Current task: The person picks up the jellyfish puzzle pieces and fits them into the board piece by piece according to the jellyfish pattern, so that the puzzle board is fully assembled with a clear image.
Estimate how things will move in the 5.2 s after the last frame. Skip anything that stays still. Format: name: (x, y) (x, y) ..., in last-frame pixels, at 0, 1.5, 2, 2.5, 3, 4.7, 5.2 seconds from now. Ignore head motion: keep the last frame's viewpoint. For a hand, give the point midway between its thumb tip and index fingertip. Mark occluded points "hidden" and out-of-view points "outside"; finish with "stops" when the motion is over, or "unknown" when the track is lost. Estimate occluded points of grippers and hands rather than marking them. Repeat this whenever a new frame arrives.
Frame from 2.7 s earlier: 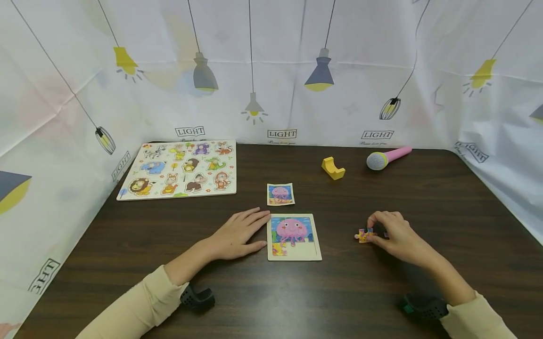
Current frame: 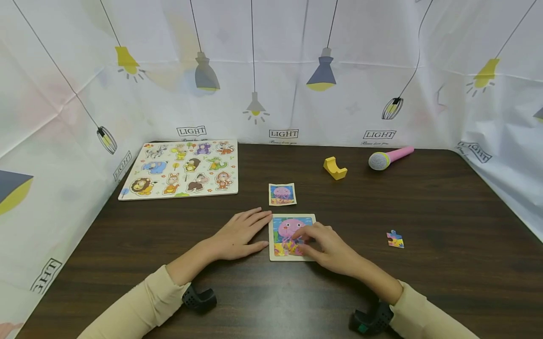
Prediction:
blue and yellow jigsaw corner piece: (395, 239) (395, 239) (395, 239) (395, 239) (395, 239) (391, 239) (379, 241)
right hand: (304, 242) (308, 244) (329, 237) (357, 233) (387, 233) (395, 233) (385, 231)

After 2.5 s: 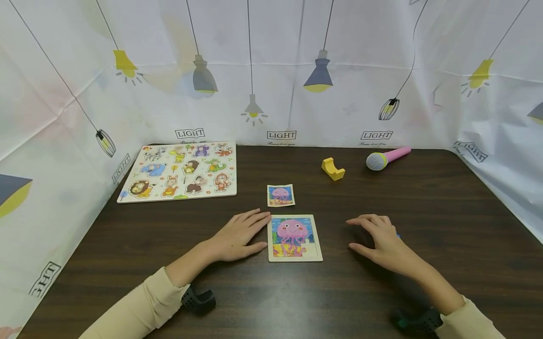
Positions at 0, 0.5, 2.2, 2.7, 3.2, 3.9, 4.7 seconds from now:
blue and yellow jigsaw corner piece: (393, 239) (393, 239) (388, 239) (376, 240) (354, 239) (319, 244) (310, 248)
right hand: (355, 233) (384, 232) (393, 232) (382, 231) (360, 230) (326, 235) (317, 238)

